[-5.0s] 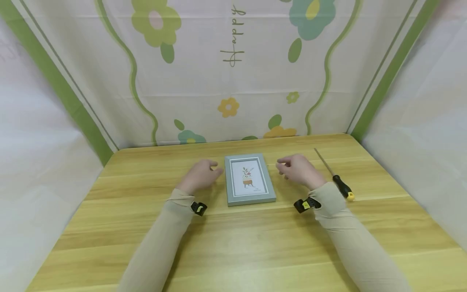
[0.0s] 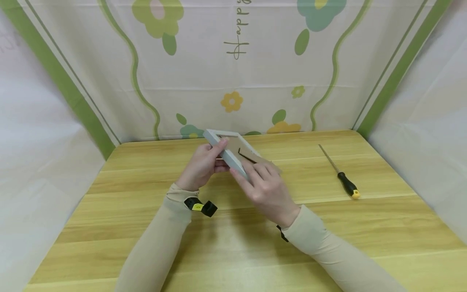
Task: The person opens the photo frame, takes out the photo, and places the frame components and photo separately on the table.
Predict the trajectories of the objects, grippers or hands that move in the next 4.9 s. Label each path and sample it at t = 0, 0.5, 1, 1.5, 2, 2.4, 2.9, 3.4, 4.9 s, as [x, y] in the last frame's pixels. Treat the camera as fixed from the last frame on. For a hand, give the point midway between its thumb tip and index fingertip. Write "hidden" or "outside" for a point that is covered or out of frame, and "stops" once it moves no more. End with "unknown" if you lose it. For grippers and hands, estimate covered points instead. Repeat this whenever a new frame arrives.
gray-green photo frame: [233, 153] [237, 161] [245, 167] [247, 170] [249, 173] [249, 182] [250, 187] stops
left hand: [229, 144] [224, 145] [228, 150] [228, 151] [231, 163] [233, 177] [235, 184] [234, 187] [232, 193]
right hand: [237, 172] [238, 186] [277, 150] [267, 161] [268, 162] [266, 178] [267, 185] [266, 189] [346, 169]

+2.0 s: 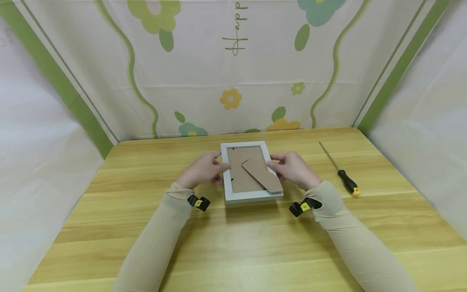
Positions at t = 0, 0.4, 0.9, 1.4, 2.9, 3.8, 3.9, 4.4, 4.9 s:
gray-green photo frame: [249, 171] [249, 181] [249, 186] stops
black and yellow screwdriver: [341, 172] [341, 172] [341, 172] [341, 172] [341, 172] [342, 163] [342, 159] [321, 150] [292, 174]
left hand: [230, 161] [232, 176] [234, 182] [233, 185] [231, 192] unknown
right hand: [267, 160] [265, 176] [267, 184] [266, 188] [347, 167] [345, 168] [344, 164] [316, 153] [293, 178]

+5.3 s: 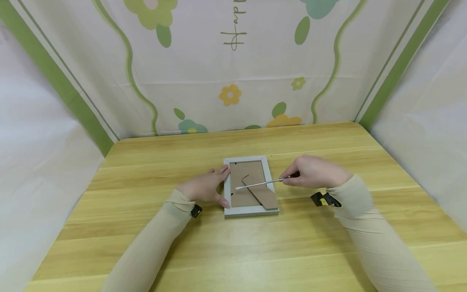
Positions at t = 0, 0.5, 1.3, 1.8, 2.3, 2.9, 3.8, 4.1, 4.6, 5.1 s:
black and yellow screwdriver: [280, 180] [277, 183] [275, 185] [275, 185] [275, 180] [275, 180] [274, 180] [273, 181] [270, 180] [264, 175]
right hand: [284, 183] [279, 187] [276, 189] [281, 189] [284, 185] [282, 183] [282, 185] [282, 185] [280, 184] [275, 180]

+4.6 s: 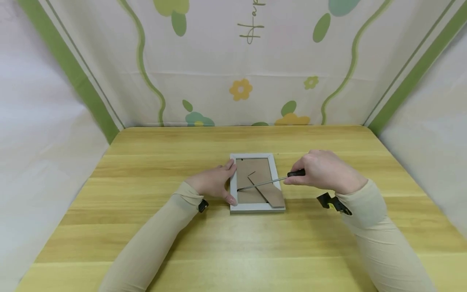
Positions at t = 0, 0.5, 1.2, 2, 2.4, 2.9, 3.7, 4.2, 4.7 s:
black and yellow screwdriver: [282, 179] [278, 174] [272, 170] [267, 171] [263, 171] [261, 171] [272, 170] [292, 171] [294, 174]
right hand: [291, 184] [287, 180] [283, 174] [277, 174] [274, 171] [272, 170] [283, 173] [298, 178] [301, 181]

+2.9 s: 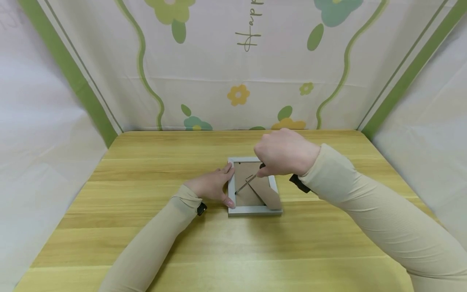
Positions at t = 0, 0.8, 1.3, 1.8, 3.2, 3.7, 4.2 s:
black and yellow screwdriver: [258, 174] [268, 173] [288, 174] [290, 177] [283, 181] [283, 180] [281, 177]
right hand: [268, 173] [279, 176] [294, 181] [297, 184] [288, 185] [292, 179] [290, 177]

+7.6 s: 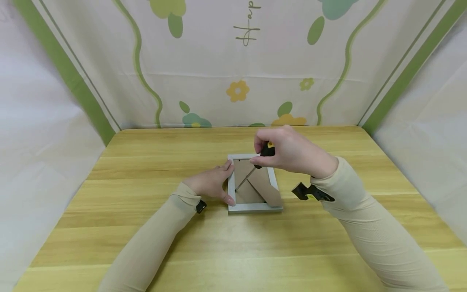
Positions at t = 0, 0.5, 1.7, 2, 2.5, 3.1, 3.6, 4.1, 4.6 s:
black and yellow screwdriver: [256, 166] [273, 170] [286, 182] [287, 181] [285, 182] [284, 184] [283, 181] [277, 174] [273, 171]
right hand: [257, 159] [279, 171] [293, 185] [293, 183] [291, 185] [290, 186] [289, 186] [288, 178] [284, 176]

